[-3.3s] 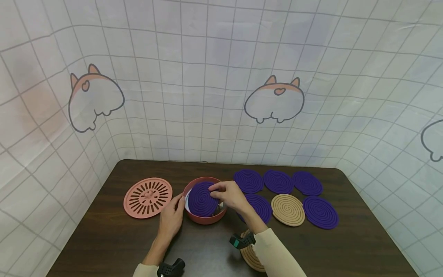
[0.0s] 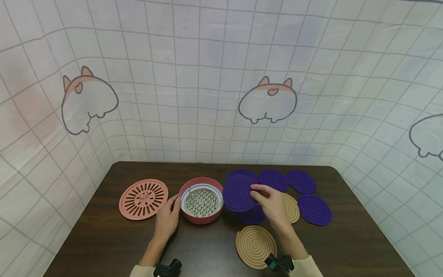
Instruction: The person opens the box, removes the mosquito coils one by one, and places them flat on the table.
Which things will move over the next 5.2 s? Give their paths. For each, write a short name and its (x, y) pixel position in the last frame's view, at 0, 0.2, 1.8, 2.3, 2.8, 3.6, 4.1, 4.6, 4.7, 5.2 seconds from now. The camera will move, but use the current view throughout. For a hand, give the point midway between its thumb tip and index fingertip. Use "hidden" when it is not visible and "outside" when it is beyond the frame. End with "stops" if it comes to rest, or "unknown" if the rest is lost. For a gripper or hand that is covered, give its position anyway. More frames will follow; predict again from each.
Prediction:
purple mosquito coil: (240, 192) (245, 194) (270, 208) (278, 215) (283, 221) (292, 232) (296, 240) (296, 244) stops
right hand: (249, 188) (253, 189) (278, 202) (286, 209) (291, 214) (300, 224) (303, 233) (304, 239) stops

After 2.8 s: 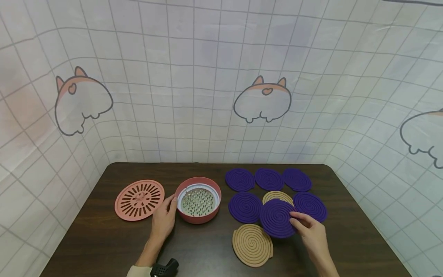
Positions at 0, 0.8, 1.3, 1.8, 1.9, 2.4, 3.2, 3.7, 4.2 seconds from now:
purple mosquito coil: (279, 219) (288, 229) (291, 238) (292, 241) stops
right hand: (286, 212) (295, 222) (299, 230) (299, 236) (299, 237) (299, 238) (303, 240) (303, 234) (296, 222)

